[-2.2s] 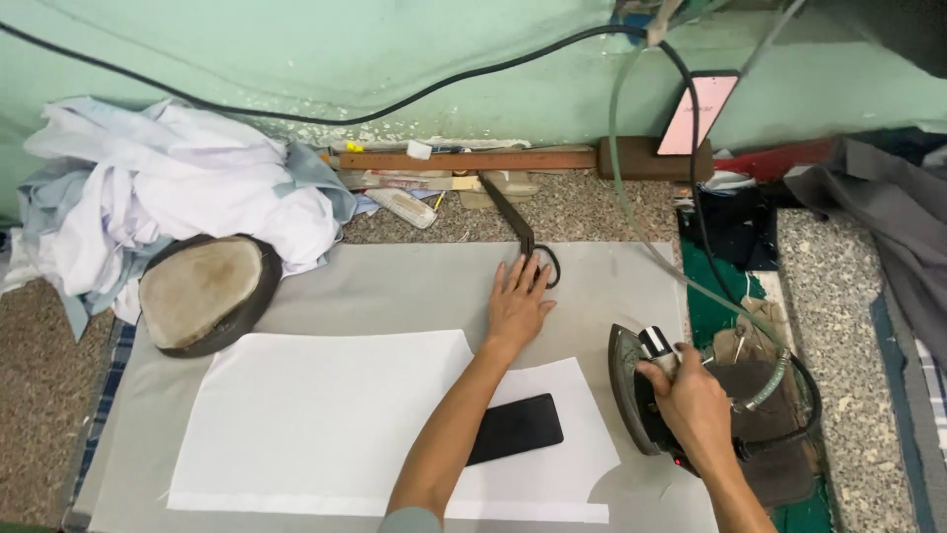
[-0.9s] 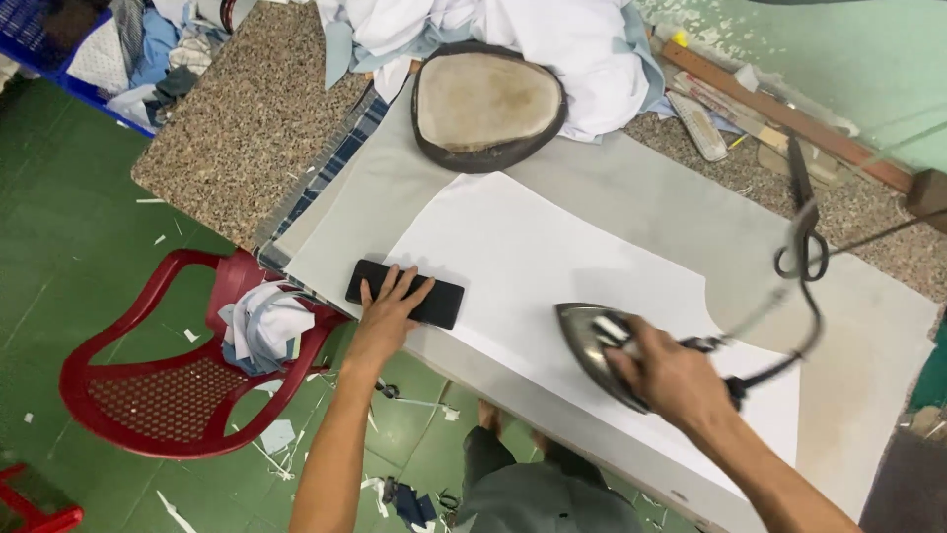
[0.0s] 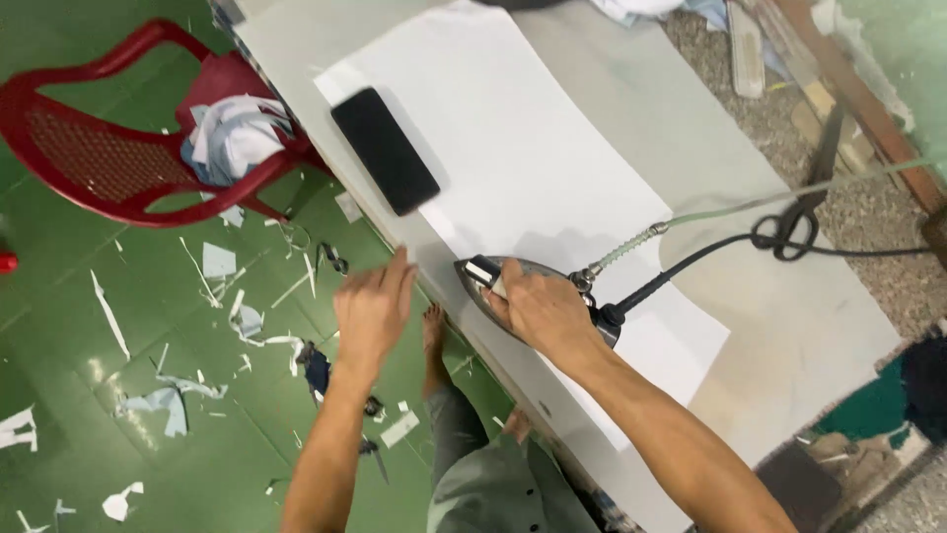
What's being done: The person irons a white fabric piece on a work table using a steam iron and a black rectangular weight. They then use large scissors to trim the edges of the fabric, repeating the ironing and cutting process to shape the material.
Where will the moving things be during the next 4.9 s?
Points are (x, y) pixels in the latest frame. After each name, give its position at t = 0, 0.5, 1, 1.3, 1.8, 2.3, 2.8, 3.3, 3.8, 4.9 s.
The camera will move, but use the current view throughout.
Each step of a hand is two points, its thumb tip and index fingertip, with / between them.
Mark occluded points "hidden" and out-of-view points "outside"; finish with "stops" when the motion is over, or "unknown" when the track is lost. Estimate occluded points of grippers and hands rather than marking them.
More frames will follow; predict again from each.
steam iron: (530, 301) (555, 347) (560, 350) (590, 385) (618, 423) (633, 466) (634, 458) (639, 460) (645, 465) outside
black rectangular weight: (385, 151) (385, 151) (385, 151) (385, 151) (385, 151) (385, 151) (382, 151) (448, 209) (509, 304) (635, 439)
left hand: (414, 278)/(415, 266) (646, 492)/(633, 444) (643, 486)/(635, 446) (646, 490)/(639, 455) outside/(632, 514) (456, 353)/(468, 341) (366, 191)/(429, 158) (427, 238)/(480, 215) (496, 342)/(540, 316) (621, 465)/(662, 453)
right hand: (490, 301)/(513, 291) (520, 331)/(536, 312) (514, 333)/(548, 325) (551, 373)/(575, 365) (586, 410)/(607, 404) (608, 445)/(630, 441) (596, 452)/(626, 437) (598, 449)/(623, 433) (602, 456)/(623, 429) outside

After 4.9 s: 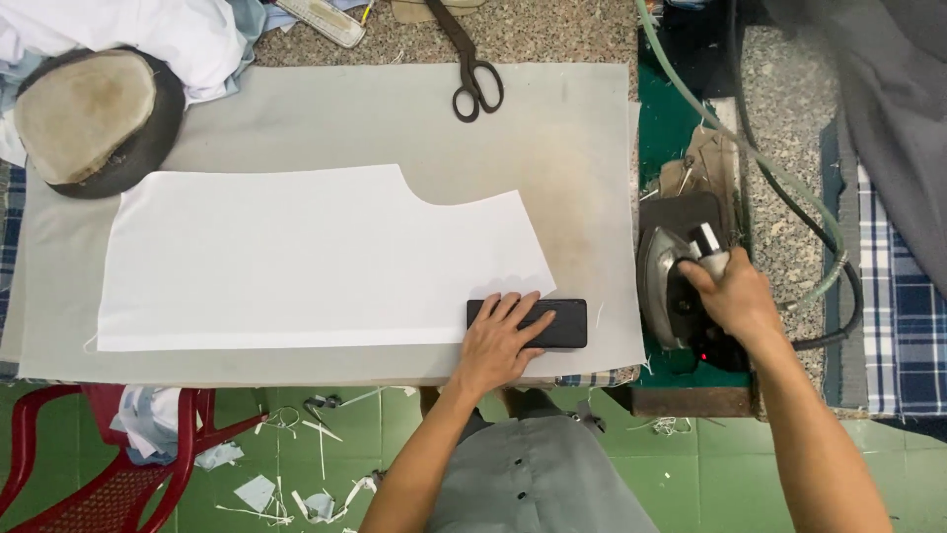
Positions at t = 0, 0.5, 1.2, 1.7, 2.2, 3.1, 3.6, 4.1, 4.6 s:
steam iron: (691, 293) (689, 269) (682, 271) (361, 257) (301, 272) (547, 247) (690, 266) (691, 258) (691, 258)
black rectangular weight: (527, 323) (543, 323) (269, 248) (141, 220) (140, 220) (354, 243) (525, 247) (524, 243) (491, 257)
left hand: (541, 348)/(551, 312) (557, 353)/(568, 320) (304, 267)/(290, 233) (190, 237)/(161, 209) (189, 236)/(148, 205) (374, 267)/(369, 226) (544, 266)/(524, 231) (544, 261)/(524, 224) (512, 279)/(512, 240)
right hand: (685, 266)/(715, 273) (683, 324)/(725, 276) (677, 257)/(698, 256) (329, 242)/(367, 235) (247, 261)/(285, 252) (529, 207)/(558, 224) (682, 229)/(711, 243) (806, 296)/(806, 293) (749, 263)/(755, 243)

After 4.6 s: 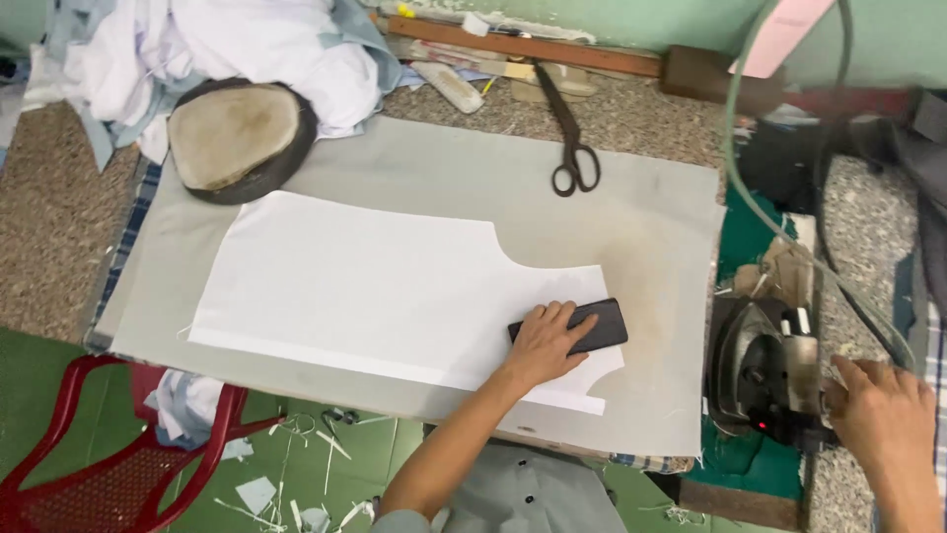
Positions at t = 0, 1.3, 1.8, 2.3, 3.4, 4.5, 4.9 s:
black rectangular weight: (570, 329) (382, 309) (380, 312) (377, 295) (430, 150) stops
large black scissors: (568, 133) (582, 183) (587, 173) (612, 150) (485, 451) (422, 482) (420, 485)
white fabric piece: (400, 303) (400, 303) (400, 303) (400, 303) (310, 306) (317, 297) (317, 297)
left hand: (584, 353)/(591, 316) (402, 336)/(403, 303) (403, 337)/(404, 304) (398, 320)/(400, 288) (196, 288)/(174, 261) (425, 407)/(442, 356) (426, 407)/(443, 356)
right hand: (824, 384)/(832, 366) (612, 243)/(620, 190) (620, 224)/(611, 188) (628, 192)/(630, 164) (472, 498)/(473, 476) (395, 522)/(392, 514) (390, 522)/(389, 521)

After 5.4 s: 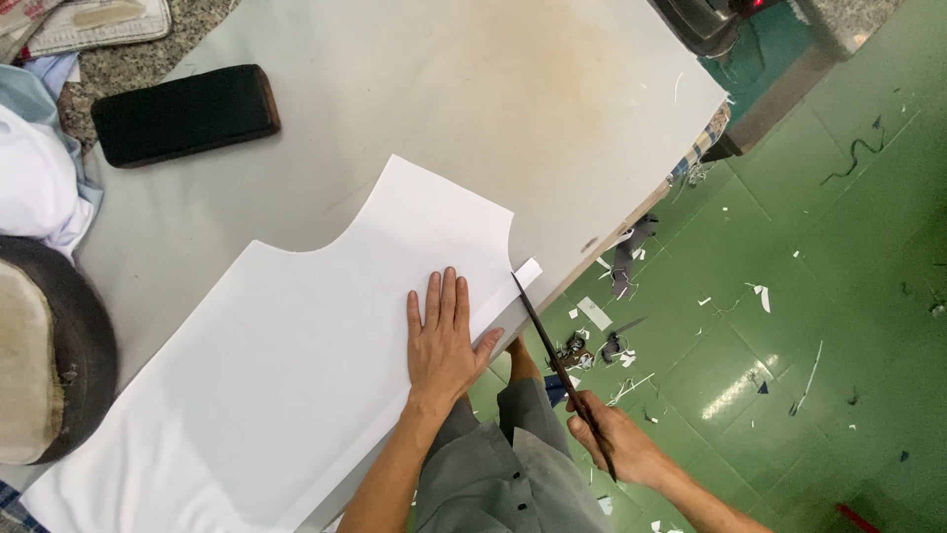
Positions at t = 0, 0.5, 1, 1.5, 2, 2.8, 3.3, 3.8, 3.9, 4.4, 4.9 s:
large black scissors: (562, 375) (558, 379) (556, 375) (559, 373) (553, 375) (537, 373) (532, 363) (522, 369) (524, 364) (586, 258) (390, 11)
right hand: (569, 421)/(565, 422) (561, 427)/(561, 431) (558, 422)/(565, 430) (565, 424)/(563, 426) (558, 425)/(560, 430) (529, 415)/(539, 430) (525, 407)/(536, 422) (512, 408)/(509, 421) (524, 412)/(510, 411) (570, 303)/(573, 293) (494, 60)/(478, 22)

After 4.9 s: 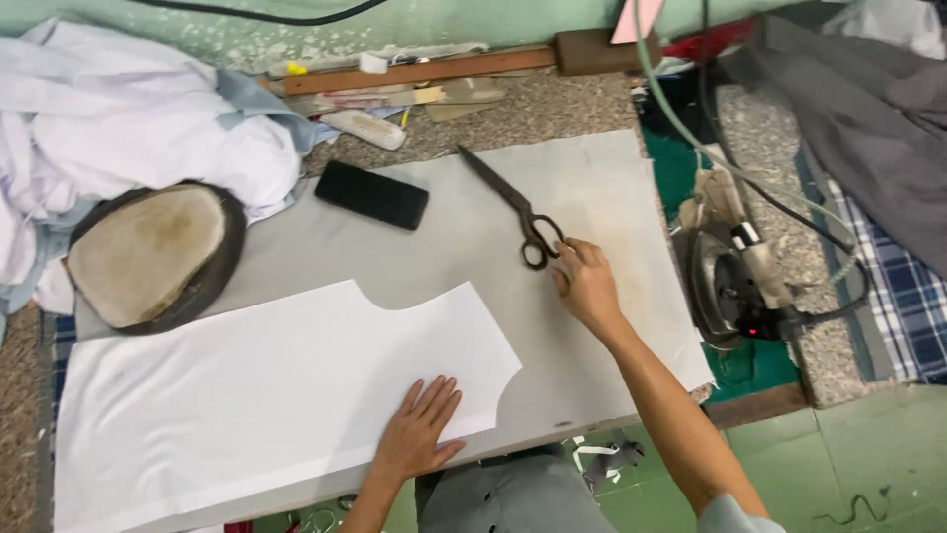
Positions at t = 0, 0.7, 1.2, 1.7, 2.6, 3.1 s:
white fabric piece: (274, 403) (274, 403) (258, 393) (284, 380) (424, 351) (415, 354)
left hand: (467, 441)/(461, 391) (459, 450)/(447, 413) (331, 520)/(294, 503) (281, 472)/(245, 450) (311, 355)/(286, 330) (309, 410)/(277, 385)
right hand: (565, 269)/(567, 244) (521, 341)/(538, 320) (343, 380)/(346, 356) (441, 368)/(451, 371) (488, 373)/(499, 337) (519, 389)/(526, 352)

